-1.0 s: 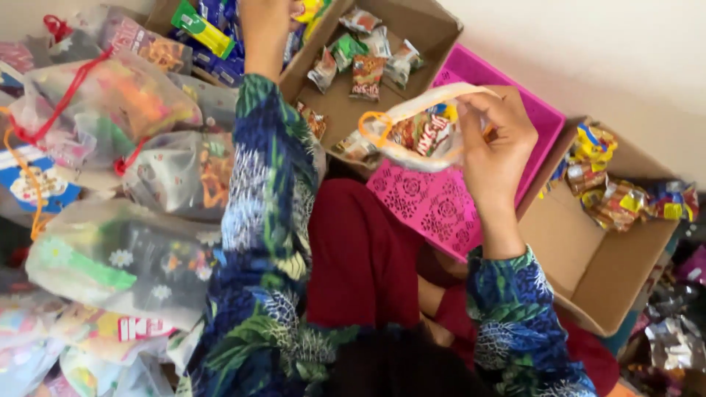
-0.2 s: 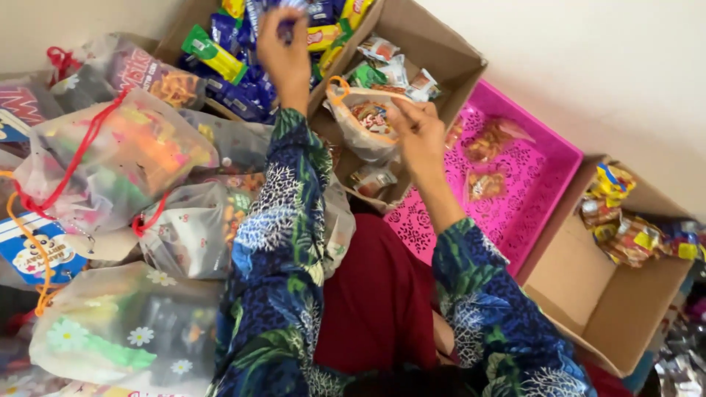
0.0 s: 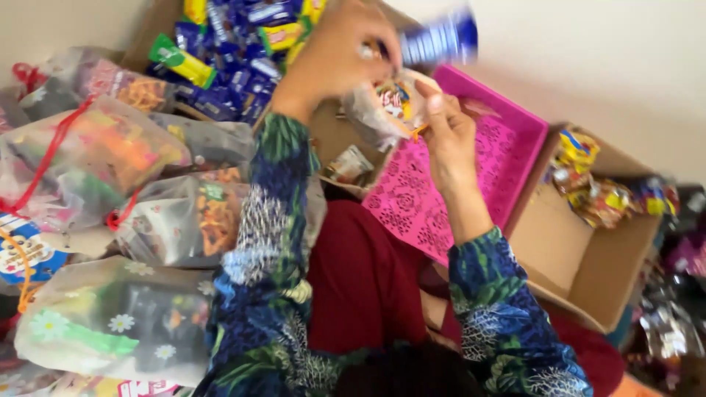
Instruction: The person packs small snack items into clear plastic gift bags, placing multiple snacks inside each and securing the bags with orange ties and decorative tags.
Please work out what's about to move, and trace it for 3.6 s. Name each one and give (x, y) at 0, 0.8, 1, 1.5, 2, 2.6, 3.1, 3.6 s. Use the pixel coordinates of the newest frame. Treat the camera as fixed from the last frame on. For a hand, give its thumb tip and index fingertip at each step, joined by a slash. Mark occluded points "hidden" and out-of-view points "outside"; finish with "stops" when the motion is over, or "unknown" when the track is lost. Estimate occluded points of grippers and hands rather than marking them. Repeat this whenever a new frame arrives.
translucent gift bag with orange drawstring: (388, 108) (522, 351) (546, 380) (528, 374) (515, 358) (519, 363) (519, 369) (528, 371)
blue snack packet: (436, 42) (550, 364) outside (522, 362) (524, 355) (534, 359) (534, 374) hidden
left hand: (387, 66)/(391, 62) (524, 345)/(523, 342) (543, 362)/(526, 353) (515, 354)/(549, 345) (478, 328)/(480, 319) (471, 334)/(467, 326) (461, 340)/(461, 340) (439, 348)/(440, 348)
right hand: (433, 103)/(419, 97) (549, 375)/(539, 362) outside (534, 382)/(542, 367) (573, 384)/(574, 350) (574, 389)/(577, 377) outside/(589, 392) outside

